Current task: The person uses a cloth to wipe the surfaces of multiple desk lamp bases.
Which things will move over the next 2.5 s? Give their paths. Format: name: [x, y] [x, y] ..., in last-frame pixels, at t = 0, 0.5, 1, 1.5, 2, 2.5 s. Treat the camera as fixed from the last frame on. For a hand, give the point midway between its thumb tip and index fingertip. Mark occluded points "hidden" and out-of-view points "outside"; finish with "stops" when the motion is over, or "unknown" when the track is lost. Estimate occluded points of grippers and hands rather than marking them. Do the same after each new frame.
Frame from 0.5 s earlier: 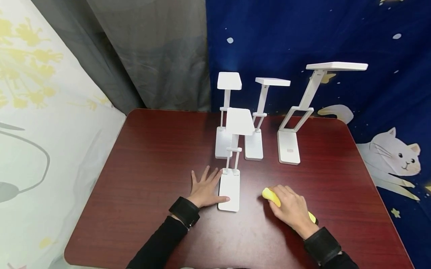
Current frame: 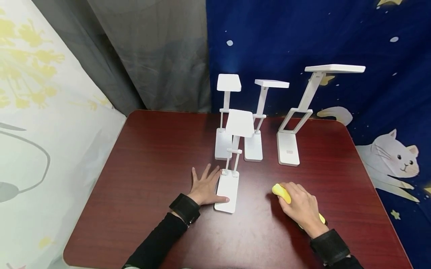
white folding desk lamp: [234, 152] [234, 152] [225, 151] [211, 144] [200, 134] hidden
yellow cleaning brush: [296, 204] [297, 205] [301, 205] [306, 206] [322, 207] hidden
left hand: [228, 185] [229, 184] [221, 183] [208, 177] [199, 166] unknown
right hand: [285, 192] [286, 192] [289, 192] [295, 192] [311, 190] unknown

